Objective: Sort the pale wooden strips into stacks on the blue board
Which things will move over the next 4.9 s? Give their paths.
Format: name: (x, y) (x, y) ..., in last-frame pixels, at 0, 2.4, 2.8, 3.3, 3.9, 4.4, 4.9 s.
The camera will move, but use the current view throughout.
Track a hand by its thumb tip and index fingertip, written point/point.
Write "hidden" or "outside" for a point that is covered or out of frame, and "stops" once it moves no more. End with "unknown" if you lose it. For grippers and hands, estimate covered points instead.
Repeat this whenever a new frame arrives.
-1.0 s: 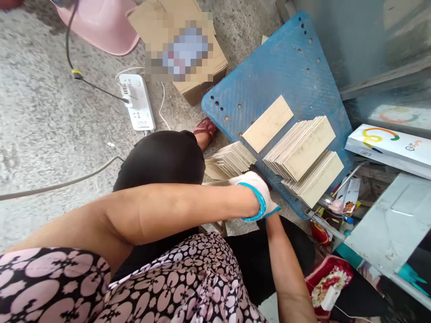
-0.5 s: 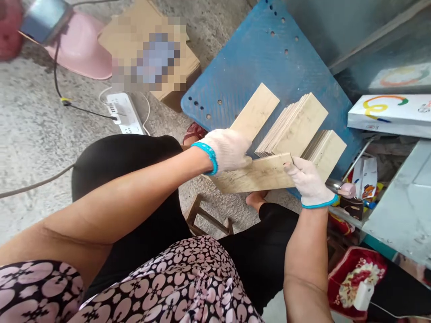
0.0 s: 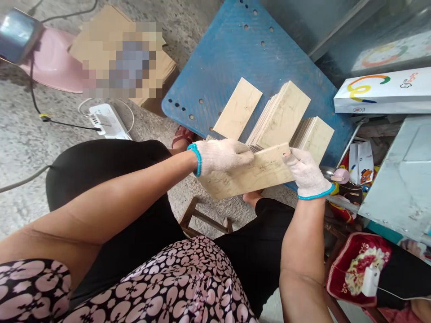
pale wooden strip: (246, 171) hidden (239, 110) stops
right hand: (282, 152)/(275, 160) (309, 128)/(291, 137) (305, 128)/(287, 137) (304, 126)/(287, 136) (300, 126)/(285, 134) (298, 128)/(284, 135) (294, 128)/(281, 136)

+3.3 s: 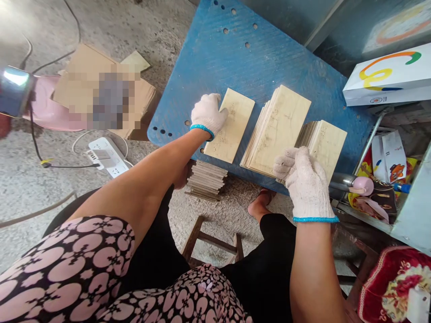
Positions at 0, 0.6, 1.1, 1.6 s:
left hand: (226, 116)/(220, 99) (240, 150)/(223, 117) (242, 146)/(222, 112) (243, 146)/(223, 110)
right hand: (305, 145)/(286, 153) (299, 146)/(283, 152) (297, 147)/(283, 152) (292, 147)/(280, 153)

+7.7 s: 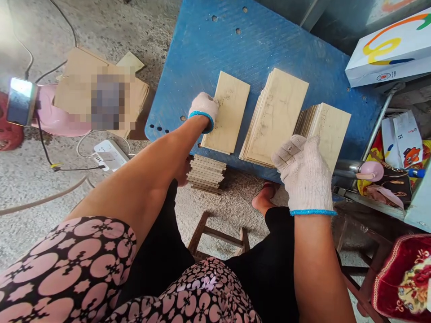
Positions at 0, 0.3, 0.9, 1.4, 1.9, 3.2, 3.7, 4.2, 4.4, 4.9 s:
pale wooden strip: hidden hidden hidden hidden hidden (208, 219) (209, 201) (210, 193) (212, 197) (218, 203)
left hand: (215, 102)/(212, 103) (211, 105)/(209, 106) (219, 117)/(213, 110) (241, 135)/(216, 101) (240, 134)/(214, 101) unknown
right hand: (321, 130)/(296, 142) (317, 131)/(293, 141) (319, 130)/(294, 141) (317, 129)/(294, 141) (314, 129)/(294, 142) (302, 140)/(285, 154) (303, 139)/(286, 153) (310, 137)/(294, 154) (310, 139)/(295, 156) (298, 147)/(287, 160)

